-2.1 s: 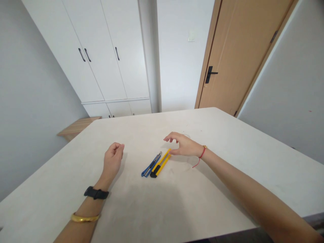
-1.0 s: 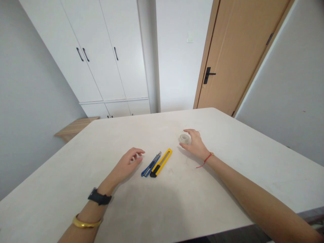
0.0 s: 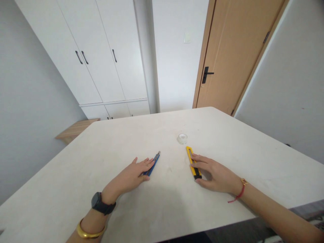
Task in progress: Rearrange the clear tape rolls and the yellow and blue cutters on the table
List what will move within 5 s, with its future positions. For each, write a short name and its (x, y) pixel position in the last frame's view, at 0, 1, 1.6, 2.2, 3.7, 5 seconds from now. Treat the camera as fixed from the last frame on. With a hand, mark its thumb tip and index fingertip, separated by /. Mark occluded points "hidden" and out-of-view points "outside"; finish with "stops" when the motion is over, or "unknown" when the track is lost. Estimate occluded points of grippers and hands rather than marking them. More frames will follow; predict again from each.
blue cutters: (153, 164) (189, 161) (188, 160) (188, 161) (190, 164) (190, 164)
left hand: (147, 177)/(156, 162) (200, 177)/(195, 164) (199, 175)/(193, 161) (200, 176)/(196, 161) (124, 146)/(122, 150) (125, 146)/(123, 151)
right hand: (198, 180)/(189, 166) (202, 179)/(192, 164) (201, 178)/(192, 163) (201, 179)/(192, 162) (194, 134)/(196, 136) (183, 144)/(182, 136)

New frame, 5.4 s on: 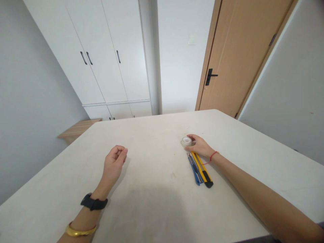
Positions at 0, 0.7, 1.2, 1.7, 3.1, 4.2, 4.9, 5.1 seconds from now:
yellow cutter: (201, 169) (201, 169) (201, 169) (201, 169) (201, 169) (203, 140) stops
blue cutters: (195, 169) (195, 169) (195, 169) (195, 169) (195, 169) (200, 143) stops
clear tape roll: (186, 143) (186, 143) (186, 143) (187, 141) (195, 130) stops
clear tape roll: (186, 142) (186, 141) (186, 142) (187, 139) (195, 128) stops
clear tape roll: (186, 140) (187, 140) (186, 140) (188, 137) (195, 127) stops
right hand: (186, 147)/(186, 138) (185, 145)/(186, 140) (186, 145)/(186, 140) (188, 144)/(188, 138) (197, 136)/(198, 128) (202, 156)/(195, 147) stops

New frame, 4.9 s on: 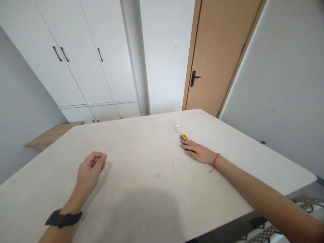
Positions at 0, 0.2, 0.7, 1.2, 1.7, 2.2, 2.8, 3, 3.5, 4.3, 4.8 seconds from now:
blue cutters: (183, 142) (184, 141) (183, 142) (182, 142) (180, 142) (176, 142) stops
left hand: (107, 155)/(104, 159) (107, 155)/(104, 159) (107, 154)/(104, 159) (109, 155)/(108, 160) (102, 153)/(101, 165) (102, 154)/(101, 163) (104, 154)/(103, 161) (103, 154)/(104, 161) (104, 155)/(104, 159) stops
right hand: (186, 152)/(179, 146) (185, 152)/(179, 145) (186, 152)/(179, 144) (172, 136)/(171, 142) (172, 138)/(177, 149) (171, 138)/(177, 150) (170, 140)/(174, 151) stops

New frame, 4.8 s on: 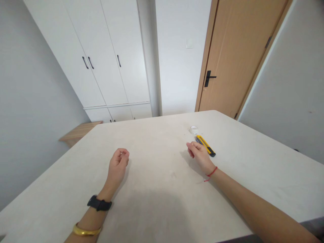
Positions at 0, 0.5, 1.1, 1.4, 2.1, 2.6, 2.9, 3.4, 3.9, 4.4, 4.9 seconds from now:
yellow cutter: (206, 145) (206, 145) (206, 145) (206, 145) (206, 145) (200, 141) (163, 146) (131, 151) (129, 157) (127, 165) (128, 167)
blue cutters: (199, 142) (199, 142) (199, 142) (199, 142) (199, 142) (199, 145) (159, 152) (124, 158) (123, 164) (121, 168) (121, 167)
clear tape roll: (193, 130) (193, 130) (193, 129) (193, 130) (176, 142) (161, 155) (133, 153) (118, 153) (119, 148) (120, 149) (122, 145)
clear tape roll: (193, 129) (193, 129) (193, 128) (193, 129) (176, 141) (161, 153) (134, 151) (120, 151) (122, 146) (123, 146) (126, 143)
clear tape roll: (193, 128) (193, 128) (193, 127) (193, 128) (176, 139) (161, 152) (134, 150) (120, 149) (121, 144) hidden hidden
left hand: (128, 153)/(127, 155) (129, 152)/(128, 154) (135, 154)/(135, 156) (180, 158)/(183, 155) (178, 148)/(175, 134) (163, 158)/(165, 150) (138, 156)/(138, 146) (123, 154)/(124, 145) (124, 148)/(122, 140) (124, 148)/(125, 141) (126, 147)/(126, 138)
right hand: (186, 142)/(190, 152) (193, 130)/(196, 129) (190, 130)/(194, 123) (195, 130)/(194, 124) (181, 144)/(174, 139) (197, 149)/(195, 144) (159, 155)/(160, 151) (120, 164)/(127, 155) (119, 172)/(126, 159) (122, 164)/(127, 155) (156, 148)/(153, 144)

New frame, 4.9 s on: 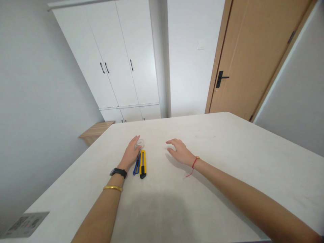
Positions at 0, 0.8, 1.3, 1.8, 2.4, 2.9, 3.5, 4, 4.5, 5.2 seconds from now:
yellow cutter: (143, 164) (143, 164) (143, 164) (143, 164) (143, 164) (149, 160) (162, 161) (176, 158) (165, 161) (165, 162)
blue cutters: (137, 164) (137, 164) (137, 164) (137, 164) (137, 164) (137, 164) (137, 164) (157, 160) (159, 159) (163, 155)
clear tape roll: (140, 144) (143, 146) (143, 146) (143, 146) (143, 146) (143, 146) (173, 149) (194, 151) (192, 151) (191, 152)
clear tape roll: (140, 142) (139, 145) (139, 145) (139, 145) (137, 144) (168, 148) (192, 154) (199, 160) (197, 162) (197, 162)
left hand: (140, 146)/(140, 137) (136, 149)/(137, 146) (123, 145)/(125, 148) (132, 147)/(133, 149) (130, 151)/(132, 148) (153, 162)/(145, 155) (156, 146)/(155, 144) (180, 147)/(185, 146) (159, 166)/(158, 153) (166, 169)/(165, 156)
right hand: (169, 149)/(166, 144) (211, 146)/(208, 144) (218, 139)/(214, 141) (214, 141)/(212, 143) (135, 148)/(135, 140) (164, 152)/(162, 147) (193, 157)/(190, 142) (200, 163)/(190, 147) (200, 166)/(190, 146) (209, 148)/(205, 141)

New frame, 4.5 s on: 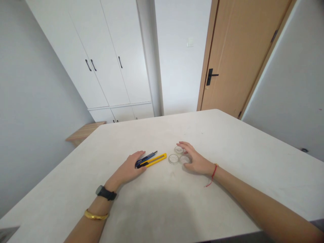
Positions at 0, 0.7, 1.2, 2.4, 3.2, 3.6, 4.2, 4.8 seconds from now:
clear tape roll: (179, 150) (179, 150) (179, 150) (182, 146) (186, 144) stops
clear tape roll: (184, 160) (185, 160) (185, 160) (185, 160) (185, 160) (185, 160) (185, 160) (187, 140)
left hand: (146, 166)/(146, 152) (153, 169)/(153, 156) (129, 147)/(130, 149) (129, 150)/(129, 150) (131, 151)/(130, 152) stops
right hand: (187, 164)/(177, 145) (196, 146)/(193, 139) (197, 147)/(193, 141) (183, 149)/(181, 144) (189, 148)/(186, 140) (189, 170)/(184, 156) (187, 167)/(183, 157) (188, 145)/(185, 139)

